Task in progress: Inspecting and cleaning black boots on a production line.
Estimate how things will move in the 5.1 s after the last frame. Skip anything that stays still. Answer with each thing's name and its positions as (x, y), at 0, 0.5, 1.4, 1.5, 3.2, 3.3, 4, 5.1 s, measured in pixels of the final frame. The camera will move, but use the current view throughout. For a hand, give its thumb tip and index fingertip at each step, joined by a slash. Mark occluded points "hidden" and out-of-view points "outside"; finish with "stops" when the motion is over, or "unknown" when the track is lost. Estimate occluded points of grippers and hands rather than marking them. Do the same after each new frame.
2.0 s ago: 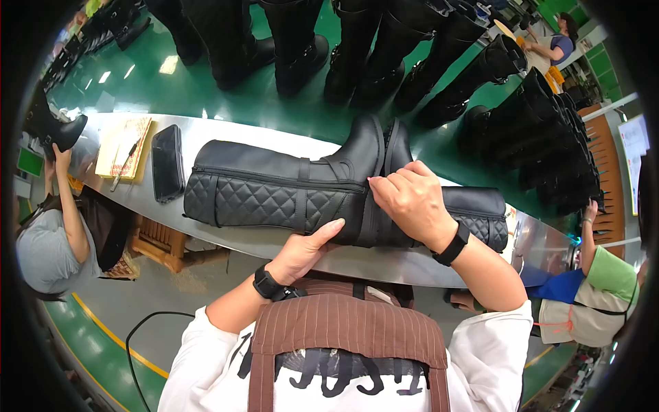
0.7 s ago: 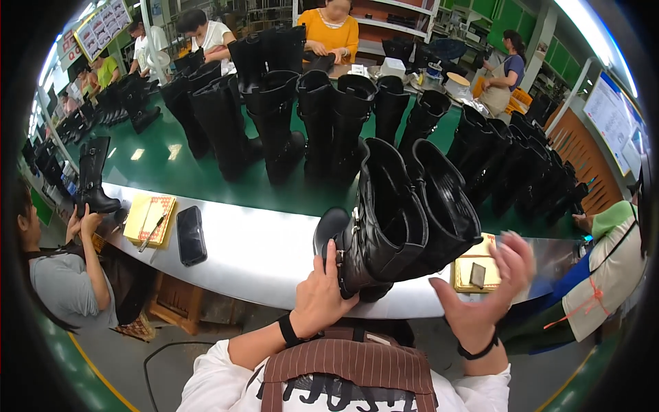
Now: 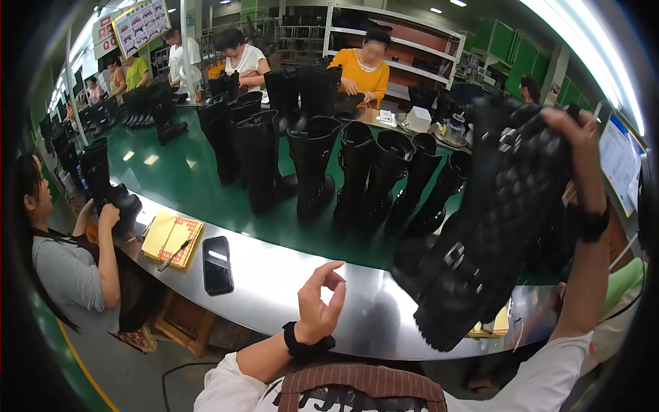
black quilted tall boot: (484, 227) (410, 68) (383, 109) stops
black quilted tall boot: (520, 211) (433, 76) (411, 113) stops
black quilted tall boot: (262, 163) (262, 163) (262, 163) (262, 163) (379, 262) (377, 264) (354, 314) (325, 256)
left hand: (344, 286)/(340, 264) (319, 256)/(321, 256) (262, 194)/(261, 180) (267, 193)/(265, 177) (408, 300)/(409, 255) (404, 303)/(408, 260) (299, 397)/(322, 396) (345, 318)/(335, 296)
right hand: (555, 119)/(551, 124) (442, 46)/(459, 51) (486, 142)/(489, 146) (488, 165)/(492, 168) (448, 354)/(464, 335) (441, 349)/(448, 327) (388, 275)/(386, 290) (354, 317)/(357, 322)

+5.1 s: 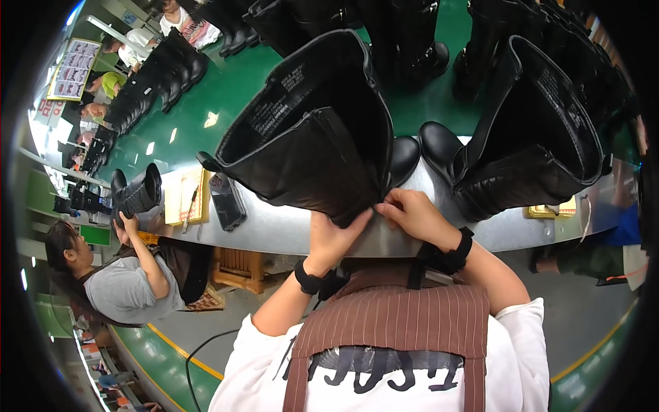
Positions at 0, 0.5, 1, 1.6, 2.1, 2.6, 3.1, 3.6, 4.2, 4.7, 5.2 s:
black quilted tall boot: (319, 144) (314, 137) (325, 136) (325, 136) (325, 136) (325, 136) (325, 136) (317, 140) (342, 157) (414, 203) (440, 189)
black quilted tall boot: (520, 139) (520, 139) (527, 141) (536, 135) (524, 132) (528, 138) (518, 149) (526, 160) (520, 163) (504, 210) (538, 220)
left hand: (366, 213)/(344, 189) (371, 215)/(361, 196) (458, 201)/(445, 160) (461, 177)/(455, 145) (461, 181)/(458, 183) (485, 169)/(482, 184) (412, 245)/(406, 240) (385, 211)/(376, 180) (383, 190)/(396, 169) (387, 183)/(384, 146) (379, 151)/(415, 148)
right hand: (380, 209)/(388, 212) (383, 161)/(392, 202) (551, 245)/(563, 222) (559, 185)/(625, 157) (466, 214)/(479, 187) (479, 210)/(486, 190) (466, 221)/(476, 188) (466, 209)/(473, 183) (485, 203)/(457, 181) (463, 205)/(460, 164) (492, 171)/(466, 152)

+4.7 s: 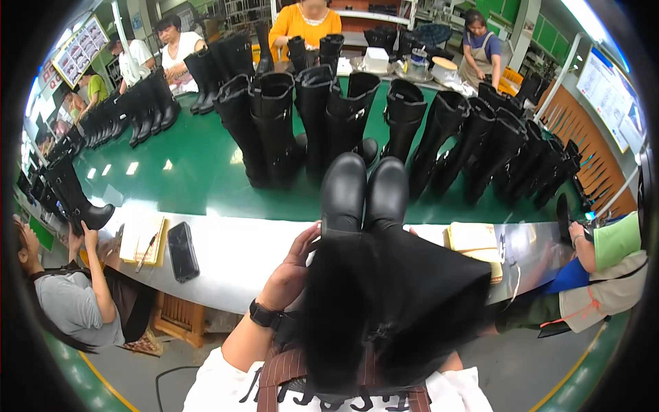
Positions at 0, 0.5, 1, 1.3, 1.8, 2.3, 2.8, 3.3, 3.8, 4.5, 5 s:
black quilted tall boot: (340, 278) (364, 268) (333, 165) (331, 170) (332, 168) (330, 170) (329, 173) (326, 170) (329, 174) (371, 216) (395, 274)
black quilted tall boot: (417, 283) (449, 289) (406, 172) (399, 174) (404, 174) (413, 180) (411, 180) (414, 175) (408, 176) (452, 232) (429, 285)
left hand: (319, 261)/(319, 232) (316, 235)/(345, 235) (298, 238)/(324, 229) (294, 238)/(318, 229) (299, 241)/(311, 225) (301, 246)/(307, 226) (300, 243)/(305, 228) (295, 240)/(306, 227) (300, 243)/(306, 228) (313, 251)/(337, 246) (346, 261)/(367, 264)
right hand: (383, 281)/(384, 248) (410, 253)/(390, 239) (425, 253)/(402, 242) (421, 251)/(400, 242) (415, 255)/(396, 243) (415, 263)/(404, 247) (416, 263)/(408, 248) (422, 259)/(409, 248) (417, 259)/(406, 245) (440, 287)/(522, 184) (482, 238)/(464, 198)

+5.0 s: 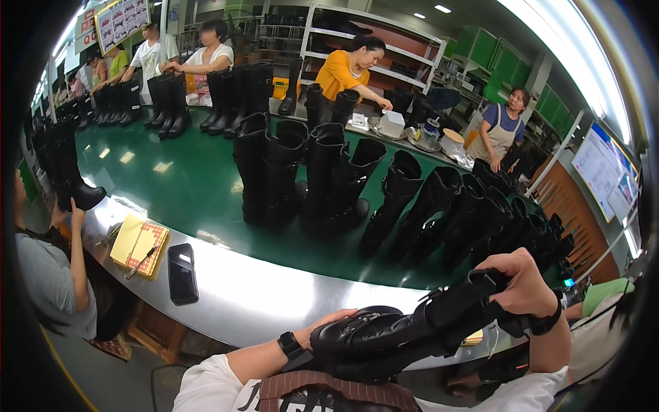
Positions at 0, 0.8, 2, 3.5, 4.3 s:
black quilted tall boot: (407, 330) (396, 131) (386, 123) stops
black quilted tall boot: (432, 340) (411, 130) stops
black quilted tall boot: (322, 175) (322, 175) (325, 185) (310, 291) (306, 283)
black quilted tall boot: (352, 188) (352, 188) (354, 175) (456, 293) (456, 293)
left hand: (353, 315)/(373, 319) (306, 282)/(320, 285) (313, 267)/(291, 245) (316, 382)/(343, 354) (295, 371)/(313, 353)
right hand: (485, 305)/(477, 276) (422, 100)/(435, 102) (334, 183)/(348, 170) (338, 271)/(340, 259) (343, 254)/(347, 246)

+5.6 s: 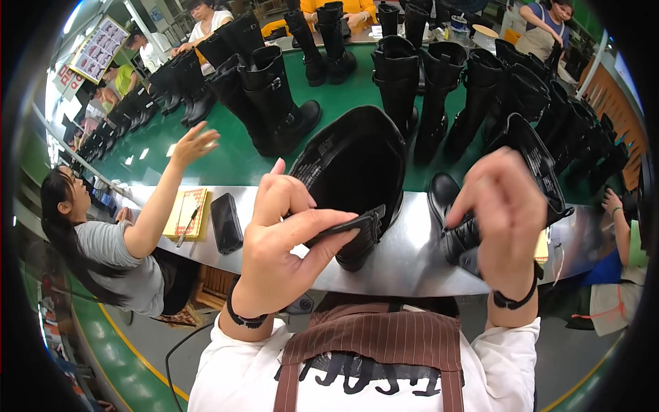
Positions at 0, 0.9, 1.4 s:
black quilted tall boot: (352, 185) (326, 187) (333, 190)
left hand: (348, 240)/(346, 218) (363, 259)/(359, 239) (365, 263)/(355, 238)
right hand: (469, 184)/(466, 188) (372, 240)/(377, 255) (523, 241)/(547, 196)

